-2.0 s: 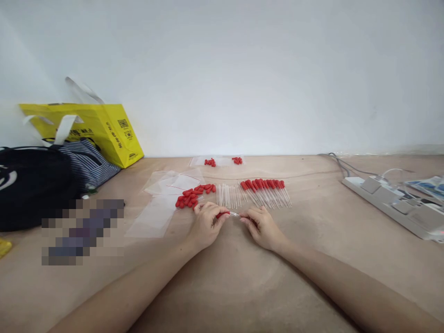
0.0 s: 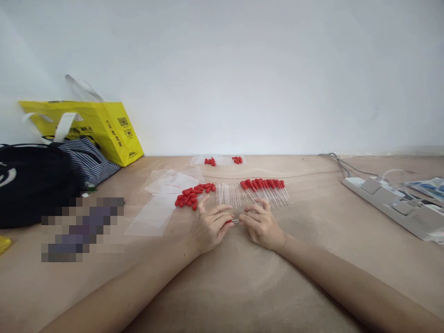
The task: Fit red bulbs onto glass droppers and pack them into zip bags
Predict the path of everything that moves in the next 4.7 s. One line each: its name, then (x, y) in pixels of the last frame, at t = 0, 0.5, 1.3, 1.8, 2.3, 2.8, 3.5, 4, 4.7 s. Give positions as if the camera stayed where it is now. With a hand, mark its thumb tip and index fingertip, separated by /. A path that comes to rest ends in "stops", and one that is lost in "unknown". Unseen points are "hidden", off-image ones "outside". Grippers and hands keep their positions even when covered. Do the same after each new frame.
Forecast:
glass dropper tube: (237, 220) (236, 220) (238, 215) (255, 192) (249, 193) hidden hidden hidden hidden
red rubber bulb: (228, 222) (228, 221) (226, 214) (245, 185) stops
glass dropper tube: hidden hidden hidden hidden hidden hidden (243, 196) (242, 216) (240, 212)
red rubber bulb: hidden hidden hidden hidden hidden hidden (215, 191) (220, 220) (224, 211)
left hand: (232, 221)/(234, 224) (234, 220)/(234, 224) (228, 215)/(223, 220) (218, 206)/(214, 194) (209, 200)/(207, 192) (211, 193)/(210, 193) (212, 196)/(214, 194) (221, 223)/(223, 217) (223, 211)/(227, 211)
right hand: (246, 220)/(239, 224) (243, 220)/(237, 222) (242, 218)/(239, 217) (255, 193)/(254, 195) (251, 190)/(251, 192) (244, 192)/(248, 194) (246, 202)/(249, 206) (248, 220)/(251, 215) (243, 211)/(246, 214)

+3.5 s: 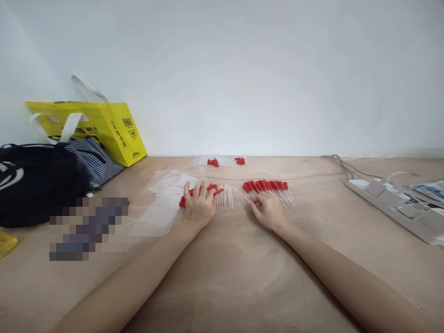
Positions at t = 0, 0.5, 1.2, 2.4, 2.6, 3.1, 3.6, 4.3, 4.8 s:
glass dropper tube: (246, 197) (246, 217) (243, 213) (239, 224) (239, 224) (240, 215) (250, 194) hidden hidden
red rubber bulb: (219, 191) (224, 221) (228, 212) (232, 223) (232, 223) (227, 214) (245, 186) stops
left hand: (216, 196)/(217, 194) (226, 224)/(227, 218) (227, 212)/(231, 212) (233, 222)/(235, 226) (235, 223)/(236, 228) (231, 215)/(231, 213) (214, 201)/(214, 198) (217, 186)/(216, 190) (218, 206)/(219, 207)
right hand: (250, 203)/(253, 207) (252, 221)/(255, 217) (247, 212)/(250, 215) (244, 223)/(242, 226) (243, 224)/(241, 227) (246, 216)/(243, 216) (252, 195)/(252, 195) (247, 194)/(250, 195) (253, 201)/(255, 204)

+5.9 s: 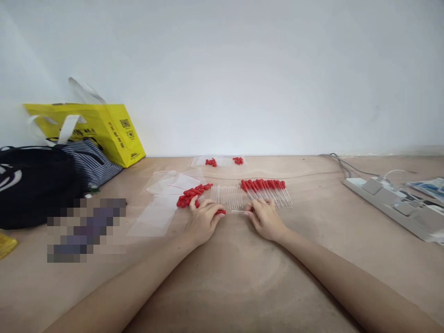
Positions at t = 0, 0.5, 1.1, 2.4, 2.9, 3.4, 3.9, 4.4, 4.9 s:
glass dropper tube: (242, 212) (238, 212) (237, 220) (247, 194) hidden hidden hidden hidden hidden
red rubber bulb: (221, 212) (224, 211) (226, 221) (242, 186) (241, 183) (241, 183) (241, 183) hidden hidden
glass dropper tube: hidden hidden hidden hidden hidden hidden (241, 192) (243, 212) (238, 213)
left hand: (223, 212)/(224, 214) (225, 213)/(228, 213) (229, 221)/(230, 224) (208, 201)/(208, 200) (207, 202)/(200, 200) (201, 200)/(196, 203) (220, 217)/(219, 218) (224, 215)/(223, 217) (223, 212)/(224, 212)
right hand: (247, 211)/(248, 214) (244, 215)/(238, 215) (248, 220)/(239, 222) (250, 198)/(249, 199) (245, 193)/(246, 194) (240, 197)/(244, 199) (246, 195)/(249, 199) (255, 213)/(250, 214) (249, 219)/(237, 215)

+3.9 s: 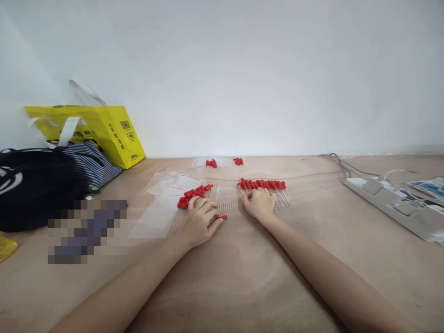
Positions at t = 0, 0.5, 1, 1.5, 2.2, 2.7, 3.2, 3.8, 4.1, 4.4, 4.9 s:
glass dropper tube: (241, 193) (244, 213) (239, 215) (236, 216) (235, 225) (236, 220) (244, 193) hidden hidden hidden hidden
red rubber bulb: (223, 217) (222, 215) (222, 210) (221, 216) (226, 225) (222, 216) (238, 185) stops
glass dropper tube: hidden hidden hidden hidden hidden hidden hidden hidden hidden (241, 201) (239, 218)
red rubber bulb: hidden hidden hidden hidden hidden hidden hidden hidden hidden (219, 213) (220, 223)
left hand: (221, 219)/(220, 219) (224, 217)/(224, 218) (224, 213)/(225, 213) (225, 217)/(226, 221) (230, 227)/(229, 231) (226, 219)/(226, 216) (202, 202)/(199, 198) (207, 200)/(201, 201) (202, 199)/(200, 200) (214, 214)/(215, 213) (224, 225)/(226, 224)
right hand: (247, 196)/(249, 200) (256, 215)/(251, 215) (250, 220)/(238, 216) (255, 221)/(237, 216) (242, 225)/(239, 230) (243, 220)/(240, 221) (248, 196)/(246, 195) (241, 196)/(245, 198) (243, 195)/(246, 195) (246, 203)/(248, 204) (246, 220)/(249, 218)

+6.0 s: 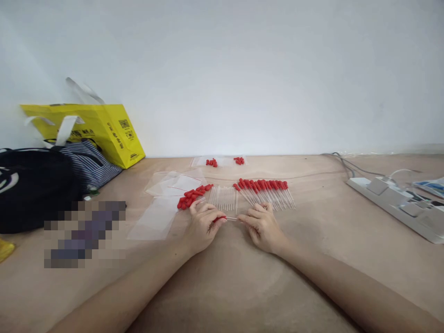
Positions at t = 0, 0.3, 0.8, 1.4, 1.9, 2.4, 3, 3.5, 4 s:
glass dropper tube: (235, 218) (236, 225) (237, 227) (245, 205) (244, 194) hidden hidden hidden hidden
red rubber bulb: (221, 217) (225, 226) (226, 229) (231, 196) (237, 186) stops
glass dropper tube: hidden hidden hidden hidden hidden hidden (251, 200) (248, 213) (241, 215)
left hand: (225, 217)/(225, 221) (229, 225)/(229, 229) (233, 228)/(232, 233) (220, 211)/(218, 200) (200, 201)/(199, 198) (196, 198)/(193, 200) (203, 199)/(204, 199) (231, 234)/(229, 236) (226, 221)/(229, 222)
right hand: (247, 222)/(237, 221) (250, 224)/(240, 224) (244, 228)/(238, 229) (249, 209)/(247, 210) (248, 193)/(250, 194) (237, 198)/(242, 201) (254, 206)/(255, 208) (258, 215)/(248, 213) (251, 218)/(246, 218)

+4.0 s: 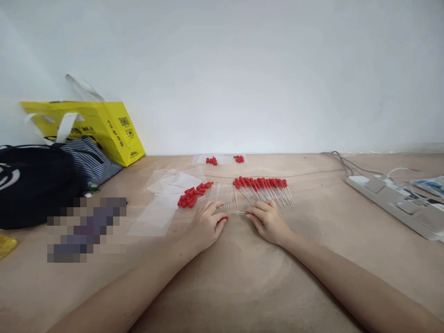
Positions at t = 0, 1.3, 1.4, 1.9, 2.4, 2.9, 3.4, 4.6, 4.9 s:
glass dropper tube: (240, 213) (238, 215) (240, 217) (237, 218) (235, 218) (250, 191) (244, 191) hidden hidden
red rubber bulb: (225, 218) (223, 216) (225, 217) (223, 219) (222, 219) (239, 185) stops
left hand: (225, 218)/(228, 219) (229, 217)/(229, 218) (229, 219)/(230, 219) (229, 220)/(230, 221) (230, 220)/(230, 220) (208, 202)/(206, 192) (200, 198)/(198, 199) (199, 193)/(204, 192) (202, 192)/(208, 192)
right hand: (249, 215)/(245, 215) (245, 217)/(240, 214) (247, 217)/(243, 217) (244, 218)/(240, 221) (240, 219)/(237, 220) (254, 195)/(251, 193) (247, 191)/(248, 192) (261, 190)/(262, 197) (262, 194)/(262, 199)

